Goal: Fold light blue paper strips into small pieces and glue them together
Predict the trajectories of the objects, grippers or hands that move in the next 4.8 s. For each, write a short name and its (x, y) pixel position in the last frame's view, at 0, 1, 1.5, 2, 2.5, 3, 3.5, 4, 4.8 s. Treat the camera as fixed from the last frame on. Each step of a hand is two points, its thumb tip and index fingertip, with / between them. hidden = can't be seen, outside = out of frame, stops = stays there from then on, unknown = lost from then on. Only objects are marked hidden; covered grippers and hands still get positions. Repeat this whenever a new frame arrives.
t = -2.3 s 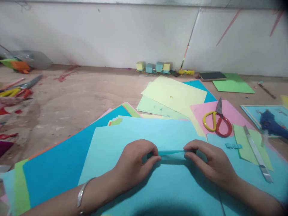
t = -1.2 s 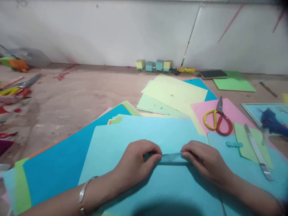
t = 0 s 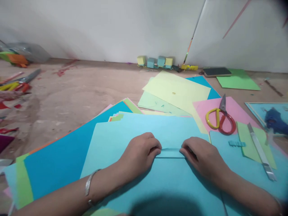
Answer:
left hand: (156, 148)/(159, 152) (170, 172)/(170, 154) (172, 178)/(169, 153) (173, 181)/(172, 152) (172, 181)/(172, 152) (161, 166)/(154, 155) (167, 153)/(162, 159) (166, 149)/(167, 151) (164, 148)/(161, 150)
right hand: (183, 146)/(186, 152) (183, 146)/(186, 155) (184, 146)/(187, 156) (185, 162)/(176, 157) (205, 172)/(197, 170) (190, 169)/(179, 153) (191, 165)/(180, 157) (185, 153)/(180, 153) (187, 146)/(185, 153)

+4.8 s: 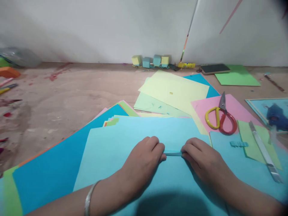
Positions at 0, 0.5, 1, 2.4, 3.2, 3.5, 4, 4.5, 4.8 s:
light blue paper strip: (173, 153) (173, 159) (174, 159) (175, 162) (177, 175) (177, 167) (178, 155) (174, 156) (177, 160)
left hand: (163, 152)/(160, 154) (162, 157)/(163, 159) (171, 158)/(170, 159) (168, 162)/(170, 164) (183, 177)/(168, 179) (173, 167)/(166, 172) (167, 153)/(166, 159) (165, 161)/(169, 162) (168, 163)/(170, 171)
right hand: (186, 150)/(185, 156) (189, 158)/(187, 164) (185, 157)/(181, 162) (184, 155)/(182, 162) (181, 173)/(187, 188) (187, 164)/(190, 176) (191, 153)/(202, 163) (191, 157)/(194, 166) (189, 158)/(189, 168)

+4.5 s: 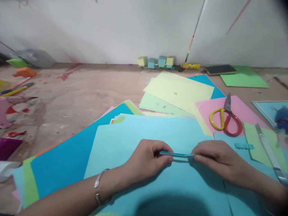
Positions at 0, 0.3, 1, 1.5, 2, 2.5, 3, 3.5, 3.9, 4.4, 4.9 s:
light blue paper strip: (178, 155) (180, 159) (182, 169) (184, 150) (181, 144) (180, 163) (185, 181) (186, 183) (182, 174) (181, 173) (176, 172)
left hand: (169, 159)/(173, 160) (172, 160)/(173, 168) (176, 168)/(176, 170) (166, 149)/(171, 149) (168, 145)/(169, 142) (167, 161)/(169, 160) (189, 191)/(176, 199) (192, 196)/(174, 204) (172, 178)/(182, 174) (175, 176)/(175, 178) (170, 175)/(168, 179)
right hand: (195, 155)/(198, 165) (193, 156)/(192, 166) (195, 165)/(193, 174) (201, 143)/(195, 145) (196, 144)/(191, 146) (195, 168)/(187, 161) (199, 189)/(188, 186) (204, 194)/(190, 186) (195, 176)/(192, 183) (193, 175)/(190, 182) (185, 179)/(183, 179)

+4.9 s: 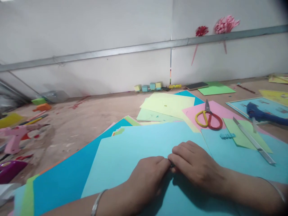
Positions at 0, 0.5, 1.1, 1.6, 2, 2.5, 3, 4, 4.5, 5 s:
light blue paper strip: (171, 164) (172, 154) (173, 148) (172, 140) (170, 137) (170, 132) (174, 158) (172, 143) (172, 137) (174, 138)
left hand: (167, 170)/(166, 176) (160, 158)/(161, 162) (164, 151)/(164, 149) (164, 140)/(165, 144) (163, 134)/(164, 138) (160, 124)/(161, 121) (175, 143)/(174, 139) (171, 143)/(174, 138) (169, 138)/(171, 133) (166, 139)/(171, 136)
right hand: (175, 161)/(177, 167) (182, 147)/(185, 158) (184, 146)/(188, 153) (178, 139)/(178, 144) (182, 139)/(178, 142) (180, 138)/(169, 131) (183, 160)/(178, 165) (181, 144)/(187, 151) (178, 142)/(177, 137) (177, 142)/(179, 143)

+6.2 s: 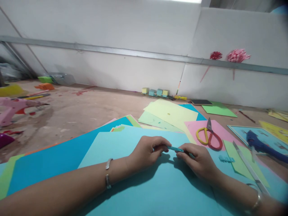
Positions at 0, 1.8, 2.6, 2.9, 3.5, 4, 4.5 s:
light blue paper strip: (176, 149) (164, 133) (161, 130) (162, 131) (165, 134) (167, 135) (168, 134)
silver utility knife: (250, 169) (228, 121) (184, 133) (184, 133) (182, 136) (178, 136) (178, 133)
left hand: (165, 148)/(171, 148) (165, 139)/(164, 133) (163, 136)/(163, 131) (164, 136)/(164, 132) (168, 138)/(166, 134) (170, 139)/(167, 137) (171, 138)/(166, 137)
right hand: (177, 151)/(179, 157) (225, 128)/(221, 130) (189, 132)/(185, 128) (192, 132)/(186, 128) (188, 135)/(185, 134) (187, 139)/(177, 129) (186, 136)/(177, 126)

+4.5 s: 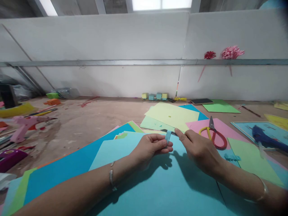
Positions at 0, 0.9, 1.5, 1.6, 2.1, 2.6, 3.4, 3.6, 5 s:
light blue paper strip: (168, 137) (162, 133) (173, 146) (173, 147) (172, 149) (172, 149) (173, 150) (175, 150) (173, 149)
silver utility knife: (179, 135) (187, 133) (187, 142) (187, 142) (183, 142) (184, 144) (190, 140) (192, 143) hidden
left hand: (171, 140)/(167, 140) (164, 138)/(163, 137) (167, 151)/(172, 151) (167, 152)/(172, 151) (168, 154)/(173, 155) (165, 153)/(171, 154) (167, 150)/(171, 153) (168, 151)/(172, 153) (171, 150)/(171, 156)
right hand: (186, 137)/(177, 128) (187, 134)/(183, 130) (177, 146)/(175, 147) (177, 146)/(178, 150) (175, 145)/(181, 151) (175, 150)/(176, 152) (178, 147)/(177, 151) (179, 147)/(179, 152) (212, 148)/(205, 151)

